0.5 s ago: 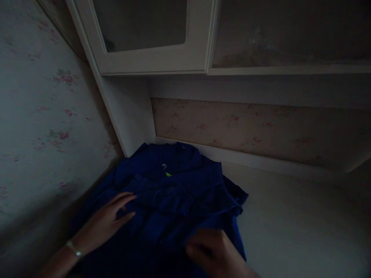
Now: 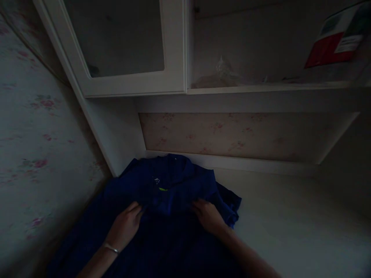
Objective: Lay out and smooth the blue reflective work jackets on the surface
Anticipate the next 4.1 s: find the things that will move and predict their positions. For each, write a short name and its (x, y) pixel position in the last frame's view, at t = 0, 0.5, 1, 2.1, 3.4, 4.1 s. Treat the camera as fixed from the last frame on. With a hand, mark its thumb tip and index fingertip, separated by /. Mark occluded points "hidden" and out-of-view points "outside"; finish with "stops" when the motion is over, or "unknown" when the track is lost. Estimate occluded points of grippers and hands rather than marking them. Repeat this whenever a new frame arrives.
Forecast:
blue work jacket with reflective stripe: (165, 228) (176, 227) (176, 214) (175, 202) (172, 208) (173, 208)
left hand: (140, 211)/(141, 217) (148, 207)/(143, 193) (166, 198)/(164, 189) (206, 204)/(206, 211) (207, 204)/(206, 212) (208, 216)/(206, 225)
right hand: (195, 208)/(191, 205) (269, 253)/(265, 249) unknown

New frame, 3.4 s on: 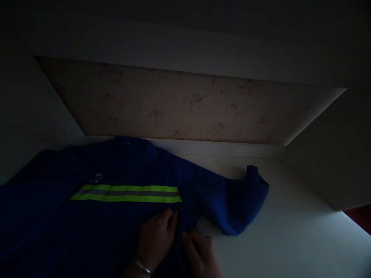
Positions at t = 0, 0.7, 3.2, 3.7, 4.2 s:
blue work jacket with reflective stripe: (119, 232) (114, 241) hidden (214, 227) (213, 233)
left hand: (175, 213)/(173, 223) (174, 241)/(170, 253) unknown
right hand: (181, 234)/(188, 251) (211, 232)/(204, 224) (331, 221)/(321, 219) (330, 190)/(315, 190) (332, 185)/(323, 178)

